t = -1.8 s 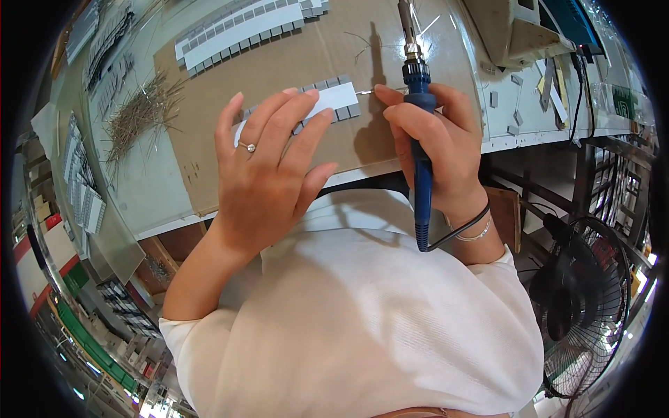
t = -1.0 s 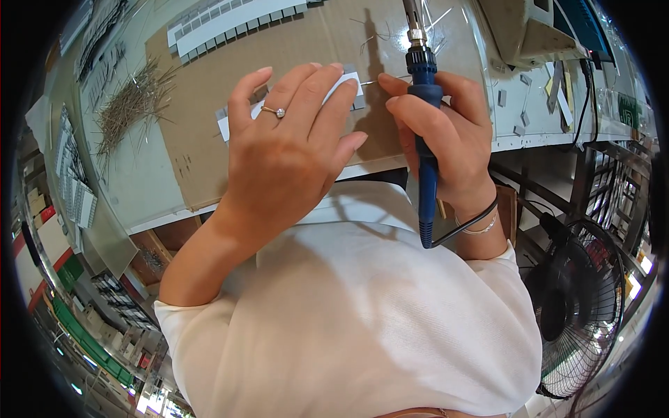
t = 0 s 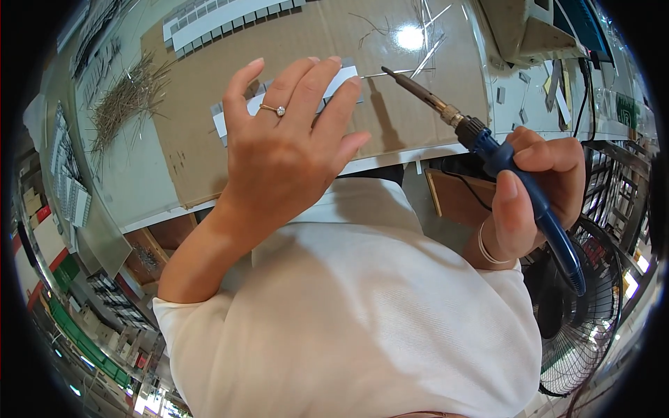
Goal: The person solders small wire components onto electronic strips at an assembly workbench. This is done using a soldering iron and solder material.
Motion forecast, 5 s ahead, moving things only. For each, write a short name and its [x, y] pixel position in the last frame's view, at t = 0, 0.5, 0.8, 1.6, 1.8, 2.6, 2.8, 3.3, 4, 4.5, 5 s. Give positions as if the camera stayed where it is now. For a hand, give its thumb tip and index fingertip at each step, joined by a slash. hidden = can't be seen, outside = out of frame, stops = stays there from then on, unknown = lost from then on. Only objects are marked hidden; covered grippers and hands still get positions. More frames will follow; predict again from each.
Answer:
blue soldering iron: [486, 146] [471, 143] [477, 122] [489, 111] [470, 128] [350, 151] [324, 157] [280, 169] [257, 181] [570, 69] [512, 85]
thin silver wire: [398, 72] [398, 72] [398, 72] [398, 72] [398, 72] [398, 72] [398, 72] [398, 72] [398, 72] [396, 73] [386, 90]
thin silver wire: hidden hidden hidden hidden hidden [212, 132] [207, 134] [205, 135] [198, 134] [205, 131] hidden
left hand: [346, 131]/[348, 86] [347, 134]/[351, 87] [343, 131]/[347, 84] [189, 147]/[168, 120] [222, 172]/[197, 140] [223, 176]/[202, 136] [224, 180]/[207, 130] [227, 178]/[210, 131] [174, 154]/[168, 131] [231, 164]/[210, 126] [291, 179]/[269, 134]
right hand: [497, 184]/[527, 155] [487, 168]/[511, 149] [505, 144]/[517, 119] [532, 138]/[529, 118] [512, 160]/[520, 131] [379, 191]/[422, 140] [343, 194]/[390, 148] [282, 203]/[329, 162] [262, 229]/[294, 184] [589, 131]/[568, 82] [474, 96]/[478, 90]

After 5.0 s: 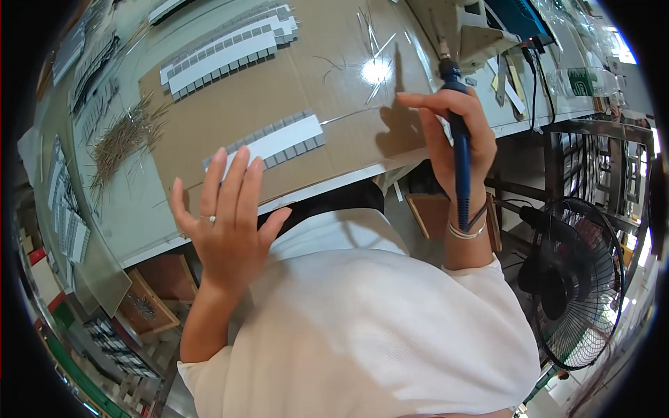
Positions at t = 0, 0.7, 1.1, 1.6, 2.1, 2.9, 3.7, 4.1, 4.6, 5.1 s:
blue soldering iron: [453, 86] [422, 72] [422, 66] [414, 102] [392, 93] [392, 81] [387, 84] [446, 90] [428, 139] [418, 146]
white and gray cell strip: [266, 146] outside outside outside hidden hidden hidden hidden hidden hidden
white and gray cell strip: [222, 63] [222, 63] [222, 63] [231, 52] [263, 142] [269, 134] stops
thin silver wire: [350, 114] outside outside hidden hidden hidden hidden hidden hidden hidden
thin silver wire: hidden hidden [375, 82] [357, 103] [347, 110] [345, 99] [344, 105] [352, 103] stops
left hand: [278, 205]/[256, 163] [169, 38]/[167, 34] [204, 22]/[198, 10] [219, 72]/[222, 41] [258, 166]/[259, 131] [265, 156]/[266, 123] [275, 170]/[278, 136] [276, 175]/[278, 140] [276, 175]/[277, 140] [282, 176]/[282, 141]
right hand: [424, 105]/[424, 97] [406, 99]/[392, 77] [402, 96]/[391, 75] [392, 135]/[385, 114] [379, 120]/[368, 106] [377, 107]/[366, 91] [371, 113]/[360, 101] [412, 137]/[421, 87] [447, 162]/[460, 131] [435, 170]/[454, 147]

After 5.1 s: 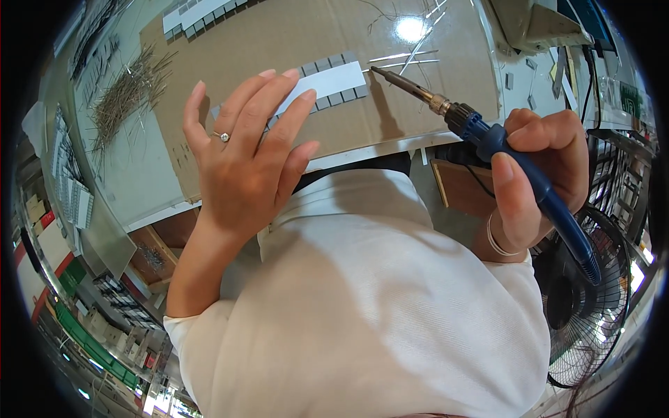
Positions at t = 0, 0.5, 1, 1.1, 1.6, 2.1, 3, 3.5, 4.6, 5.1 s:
blue soldering iron: [479, 133] [468, 128] [522, 105] [506, 103] [452, 108] [397, 125] [295, 163] [283, 173] [513, 60] [481, 44]
white and gray cell strip: [298, 92] [281, 96] [280, 101] [280, 101] [280, 101] [280, 101] [280, 101] [280, 101] [280, 101] [283, 95]
thin silver wire: hidden hidden hidden hidden [175, 133] [179, 125] [204, 137] [208, 138] hidden hidden
left hand: [305, 138]/[309, 98] [302, 143]/[304, 106] [176, 153]/[157, 134] [178, 159]/[159, 138] [182, 160]/[171, 138] [196, 167]/[187, 134] [226, 178]/[213, 134] [232, 174]/[219, 135] [224, 173]/[208, 140] [308, 169]/[282, 119]
right hand: [495, 168]/[518, 144] [490, 166]/[517, 142] [551, 129]/[551, 116] [546, 132]/[547, 114] [492, 138]/[512, 110] [431, 154]/[457, 116] [304, 201]/[350, 156] [284, 208]/[334, 165] [490, 78]/[488, 56] [459, 65]/[452, 50]

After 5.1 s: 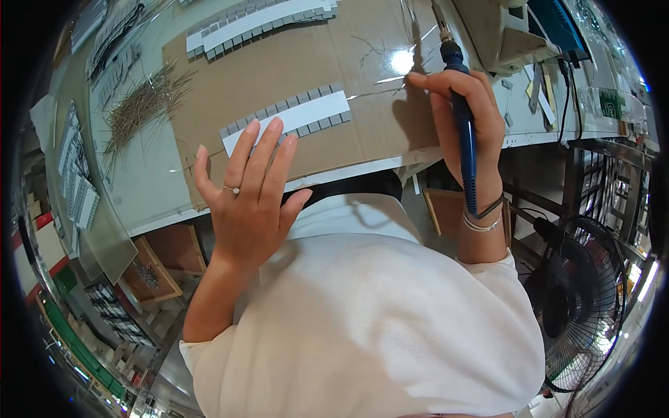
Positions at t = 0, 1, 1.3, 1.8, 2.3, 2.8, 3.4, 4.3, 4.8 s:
blue soldering iron: [456, 71] [484, 112] [459, 124] [445, 118] [442, 120] [512, 104] [488, 79] [460, 75] [461, 73]
white and gray cell strip: [286, 119] [284, 123] [281, 124] [282, 125] [281, 124] [268, 126] [212, 212] outside outside
left hand: [306, 186]/[285, 140] [325, 179]/[321, 128] [331, 171]/[333, 120] [331, 171]/[333, 121] [333, 171]/[334, 120] [309, 179]/[289, 131] [252, 195]/[255, 192] outside outside
right hand: [438, 91]/[430, 79] [520, 135]/[501, 92] [487, 134]/[498, 117] [471, 133]/[484, 111] [470, 136]/[482, 110] [548, 120]/[542, 104] [500, 95]/[510, 81] [484, 82]/[488, 83] [486, 81]/[485, 81]

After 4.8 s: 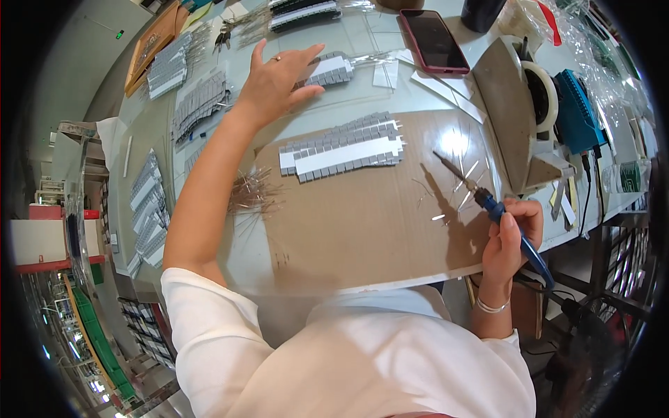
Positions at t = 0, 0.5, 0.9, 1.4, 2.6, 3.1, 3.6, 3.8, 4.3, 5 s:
blue soldering iron: [491, 206] [526, 198] [484, 210] [478, 214] [480, 266] [480, 261] [524, 239] [508, 241] [428, 277] [371, 279]
white and gray cell strip: [313, 73] [303, 112] stops
white and gray cell strip: [347, 159] [355, 146] [354, 158] [370, 231] [372, 233] stops
thin silver wire: hidden hidden hidden hidden hidden hidden hidden [275, 232] [307, 251] [305, 250]
left hand: [317, 90]/[320, 48] [340, 160]/[339, 129] [333, 174]/[338, 142] [357, 246]/[366, 218] [382, 271]/[378, 237] [382, 271]/[379, 237] [331, 279]/[335, 275] [280, 254]/[272, 235] [322, 284]/[308, 248] [326, 284]/[314, 247]
right hand: [509, 214]/[510, 210] [540, 227]/[530, 196] [470, 229]/[464, 220] [459, 236]/[457, 227] [488, 286]/[505, 270] [489, 279]/[507, 267] [540, 254]/[548, 243] [529, 254]/[538, 240] [439, 300]/[465, 276] [376, 300]/[404, 278]

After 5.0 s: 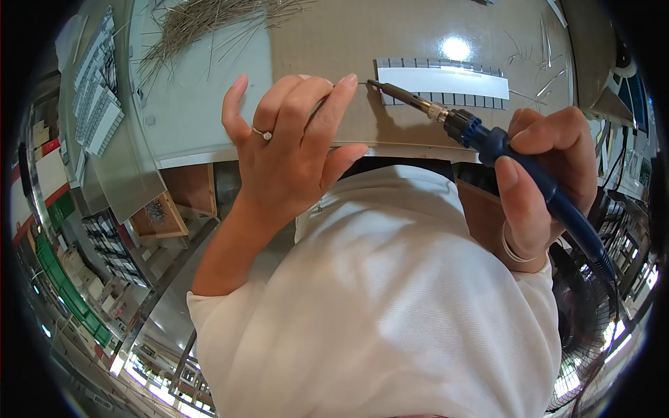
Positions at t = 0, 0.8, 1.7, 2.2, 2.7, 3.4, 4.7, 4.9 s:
blue soldering iron: [479, 137] [631, 147] [573, 108] [573, 103] [573, 104] [563, 123] [539, 99] [539, 99]
white and gray cell strip: [442, 83] [442, 81] [374, 123] hidden hidden hidden hidden hidden
white and gray cell strip: outside outside outside outside outside [431, 13] [417, 86] [418, 87]
thin silver wire: hidden hidden hidden hidden hidden [520, 113] [488, 94] [487, 94]
left hand: [365, 143]/[347, 83] [386, 146]/[359, 75] [372, 152]/[367, 120] outside outside [385, 24]/outside [442, 132]/[460, 86] [443, 131]/[461, 88]
right hand: [500, 174]/[525, 148] [638, 205]/[633, 175] [552, 119]/[559, 112] [554, 116]/[561, 110] [551, 119]/[562, 107] [537, 142]/[547, 124] [513, 116]/[519, 103] [512, 115]/[519, 103]

